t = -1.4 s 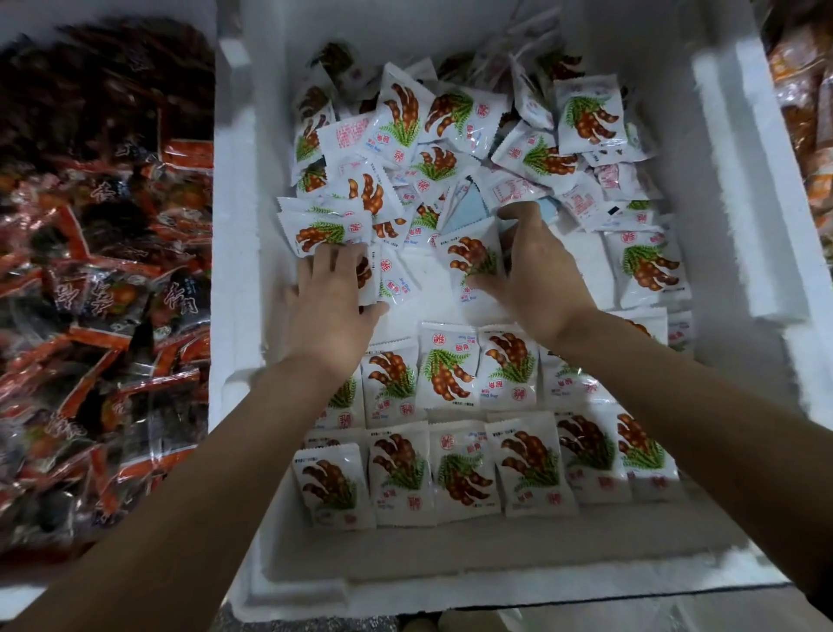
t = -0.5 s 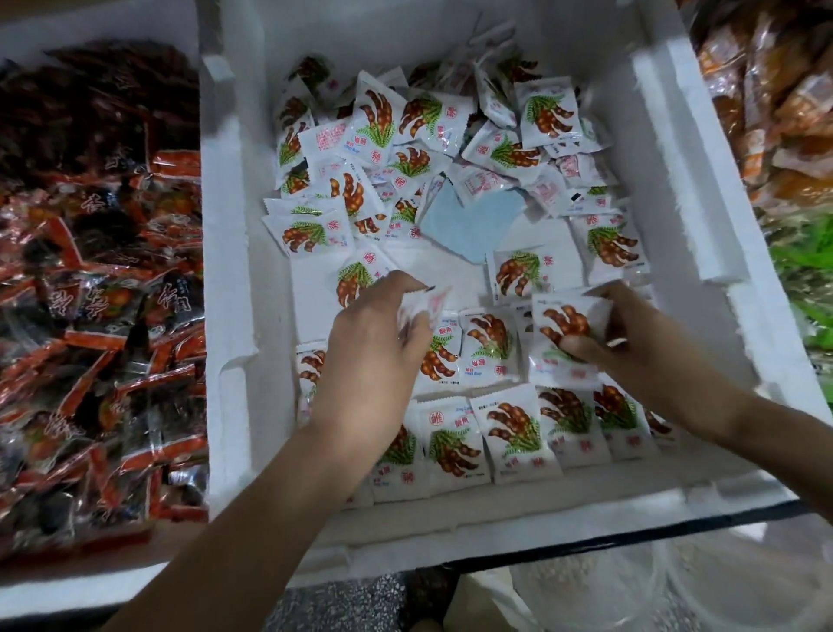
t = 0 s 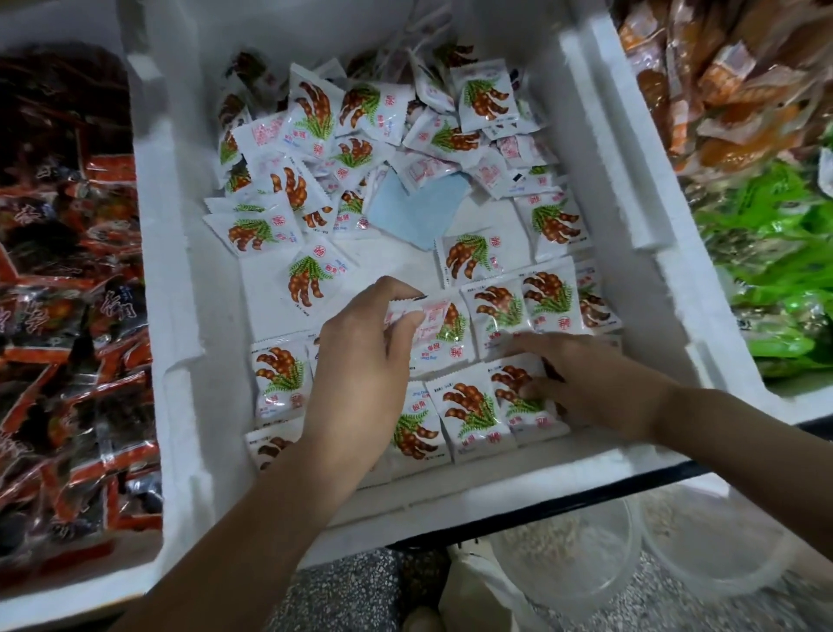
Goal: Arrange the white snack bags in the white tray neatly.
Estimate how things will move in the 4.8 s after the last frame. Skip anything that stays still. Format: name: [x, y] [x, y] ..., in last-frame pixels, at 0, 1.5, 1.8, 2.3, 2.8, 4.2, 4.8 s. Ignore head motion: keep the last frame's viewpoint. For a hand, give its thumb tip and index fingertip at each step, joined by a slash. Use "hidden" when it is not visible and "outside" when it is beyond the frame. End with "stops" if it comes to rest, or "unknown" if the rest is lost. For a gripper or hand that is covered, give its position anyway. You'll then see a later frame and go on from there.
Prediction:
white snack bag: [436, 332] [523, 397] stops
white snack bag: [308, 278] [308, 278] [308, 278] [308, 278] hidden [134, 327] [173, 364]
white snack bag: [470, 257] [470, 257] [470, 257] [470, 257] [468, 254] [278, 367] [283, 377]
left hand: [416, 302]/[426, 296] [530, 407]/[528, 339] [531, 403]/[530, 335] [540, 391]/[535, 330] [363, 293]/[340, 235] [148, 316]/[126, 300] [175, 329]/[152, 318]
right hand: [514, 382]/[483, 340] [584, 339]/[572, 322] [571, 366]/[558, 319] [594, 360]/[572, 311] [464, 257]/[455, 191] [263, 352]/[275, 323] [274, 335]/[250, 300]

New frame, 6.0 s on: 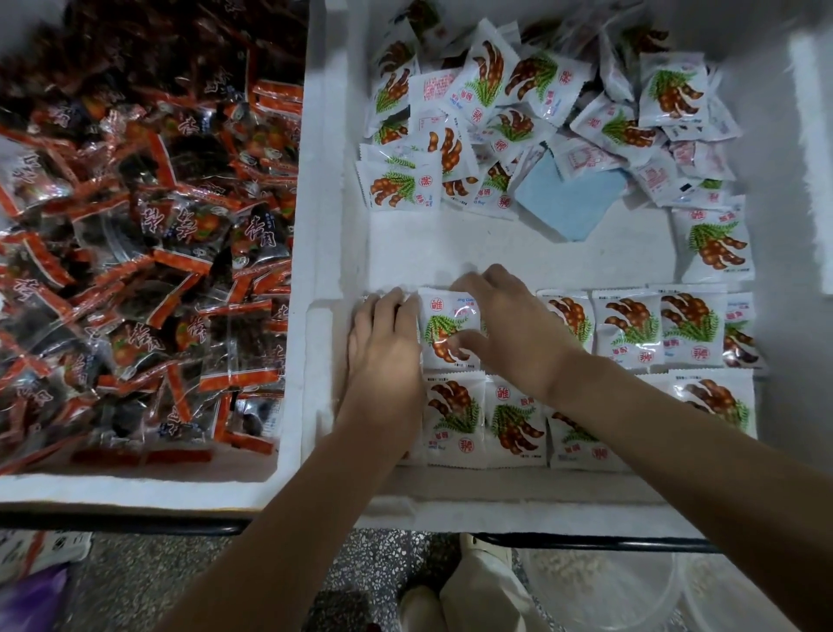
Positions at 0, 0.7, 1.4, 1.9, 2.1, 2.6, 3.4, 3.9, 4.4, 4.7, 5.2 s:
white snack bag: [400, 188] [414, 190] [431, 192] [489, 310] [492, 305] [435, 285] [477, 306] [599, 298] [563, 332] stops
white snack bag: hidden hidden [499, 128] [500, 249] [517, 259] [552, 311] [524, 326] [526, 319] [520, 329] stops
left hand: [411, 342]/[406, 273] [408, 205]/[406, 137] [439, 162]/[427, 168] [496, 256]/[500, 265] [520, 265]/[501, 262] [457, 273]/[451, 249] [479, 284]/[492, 275] [545, 311]/[550, 262] [518, 358]/[524, 303] [525, 347]/[522, 304] [405, 187]/[410, 143]
right hand: [448, 330]/[447, 283] [522, 220]/[544, 149] [508, 138]/[497, 107] [523, 277]/[500, 257] [517, 278]/[545, 211] [547, 292]/[559, 273] [523, 291]/[522, 247] [612, 272]/[618, 260] [575, 314]/[575, 282] [568, 314]/[564, 277] [480, 168]/[482, 118]

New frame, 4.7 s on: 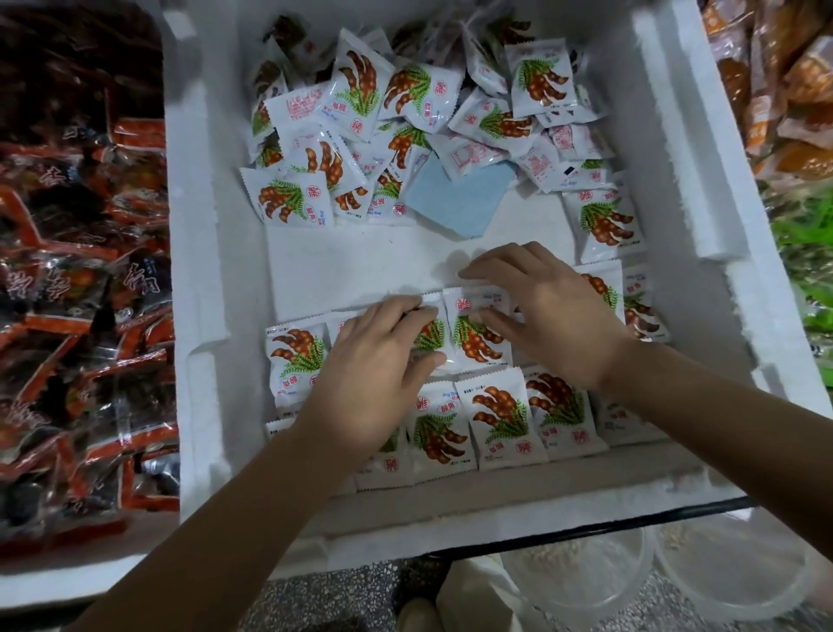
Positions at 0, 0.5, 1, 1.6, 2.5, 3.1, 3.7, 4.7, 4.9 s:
white snack bag: [286, 198] [305, 202] [290, 201] [409, 267] [462, 292] [538, 333] [622, 354] [601, 294] [604, 301]
white snack bag: [325, 159] [325, 159] [329, 179] [477, 250] [539, 316] hidden hidden [539, 319] [540, 317]
left hand: [436, 352]/[429, 309] [294, 209]/[292, 163] [291, 215]/[289, 190] [423, 241]/[409, 226] [476, 271]/[454, 243] [546, 352]/[550, 239] [591, 327]/[609, 293] [516, 272]/[538, 258] [518, 260]/[535, 251]
right hand: [473, 312]/[465, 276] [364, 180]/[359, 128] [343, 164]/[348, 162] [504, 218]/[510, 233] [532, 294]/[518, 275] [547, 325]/[536, 270] [598, 348]/[624, 334] [590, 318]/[578, 232] [606, 315]/[575, 242]

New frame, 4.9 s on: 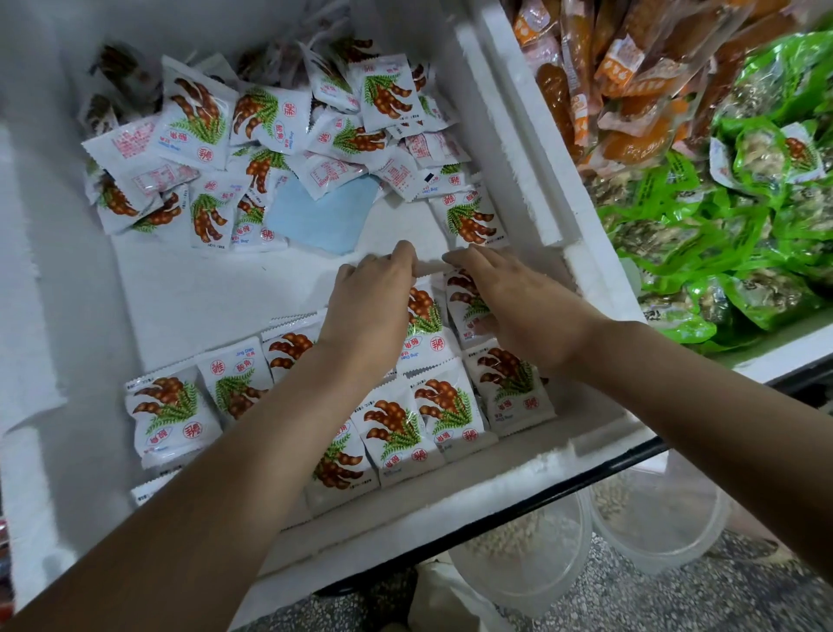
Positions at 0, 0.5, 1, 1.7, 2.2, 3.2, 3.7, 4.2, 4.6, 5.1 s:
light blue paper sheet: [323, 214] [323, 214] [323, 214] [353, 236] [354, 249] stops
white snack bag: [323, 173] [323, 173] [323, 173] [329, 190] [336, 189] [289, 276] [242, 240] [288, 236] [322, 272] [268, 395]
white snack bag: [351, 137] [351, 137] [351, 137] [338, 152] [362, 195] [310, 265] [195, 224] [242, 221] [242, 265] [243, 335]
white snack bag: hidden hidden hidden hidden hidden [391, 197] [391, 197] [414, 170] [388, 239] [376, 413]
left hand: [391, 270]/[407, 259] [396, 267]/[401, 255] [299, 239]/[281, 191] [337, 208]/[293, 164] [335, 185]/[325, 157] [301, 246]/[314, 231] [280, 247]/[253, 208] [317, 243]/[293, 204] [349, 267]/[326, 230] [323, 371]/[287, 339]
right hand: [480, 311]/[440, 246] [501, 301]/[448, 253] [395, 238]/[364, 172] [356, 191]/[342, 136] [366, 182]/[364, 174] [294, 329]/[305, 211] [400, 251]/[382, 186] [411, 174]/[411, 152] [407, 244]/[418, 239] [380, 359]/[409, 366]

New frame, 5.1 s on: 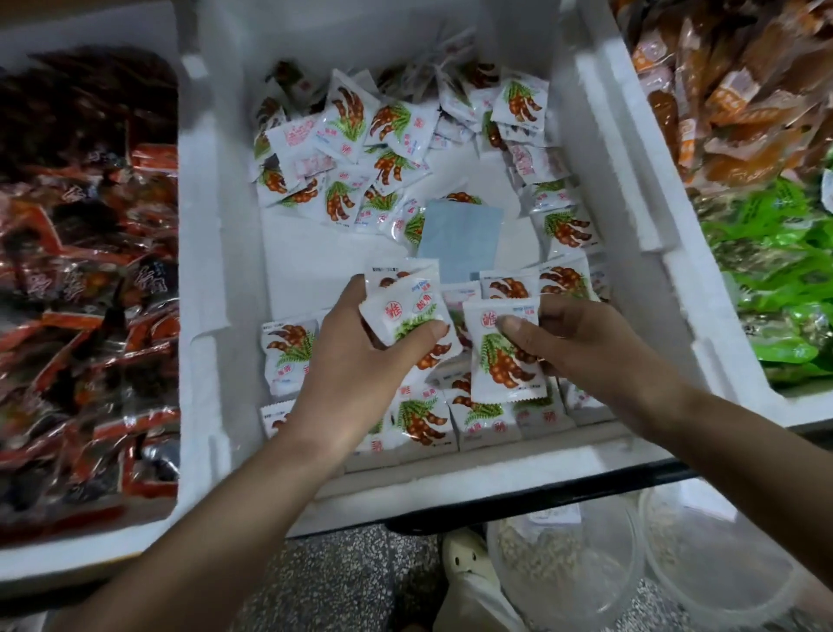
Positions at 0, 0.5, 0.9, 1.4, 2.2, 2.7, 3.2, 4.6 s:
white snack bag: [414, 326] [202, 358] [177, 385] [191, 393] [315, 427] [342, 433] [333, 446] [366, 429]
white snack bag: [397, 278] [172, 315] [151, 335] [171, 343] [244, 402] [225, 411] [284, 408] [416, 417]
white snack bag: [505, 349] [315, 405] [281, 448] [289, 417] stops
left hand: [444, 323]/[423, 290] [261, 339]/[229, 298] [250, 356]/[208, 320] [259, 371]/[228, 335] [292, 391]/[293, 372] [264, 380]/[264, 375] [307, 415]/[288, 384] [387, 418]/[390, 354]
right hand: [495, 319]/[504, 341] [320, 398]/[331, 374] [282, 406]/[282, 391] [304, 378]/[294, 361] [338, 412]/[371, 414] [354, 420]/[362, 391] [376, 384]/[357, 338] [421, 415]/[409, 381]

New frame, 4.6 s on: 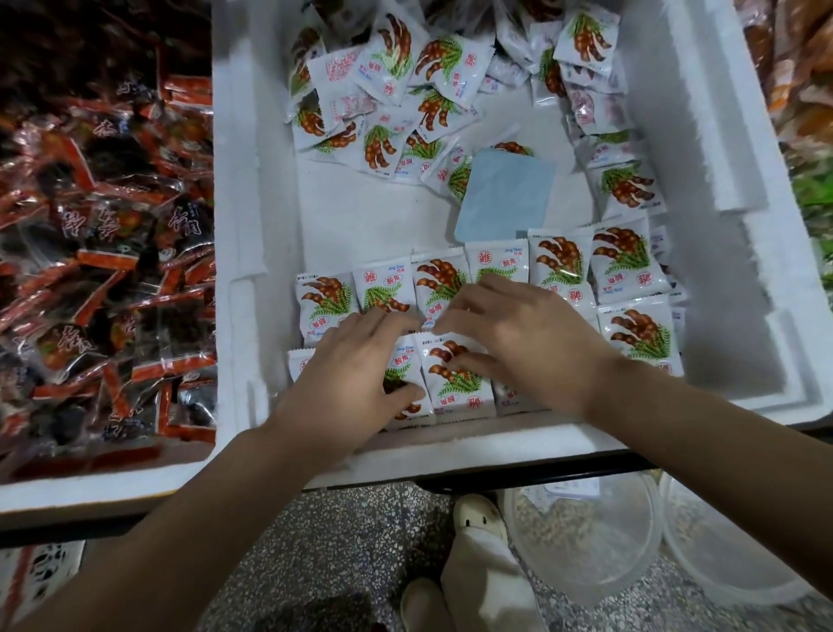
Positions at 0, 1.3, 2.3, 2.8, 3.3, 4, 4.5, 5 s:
bunch of white snack bags: [380, 143] [389, 137] [431, 132] [422, 141] [412, 158] [389, 145] [312, 170] [276, 202]
white snack bag: hidden hidden [516, 138] [515, 154] [534, 138] [505, 92] [386, 284] [386, 298]
left hand: [424, 375]/[430, 310] [390, 153]/[391, 100] [447, 119]/[418, 102] [441, 128]/[412, 108] [430, 143]/[399, 121] [412, 131]/[380, 110] [333, 147]/[289, 125] [303, 181]/[260, 161]
right hand: [459, 375]/[448, 340] [466, 97]/[472, 65] [495, 95]/[496, 77] [489, 180]/[523, 142] [512, 155]/[516, 158] [514, 20]/[522, 47] [360, 248]/[380, 255] [371, 264]/[360, 244]

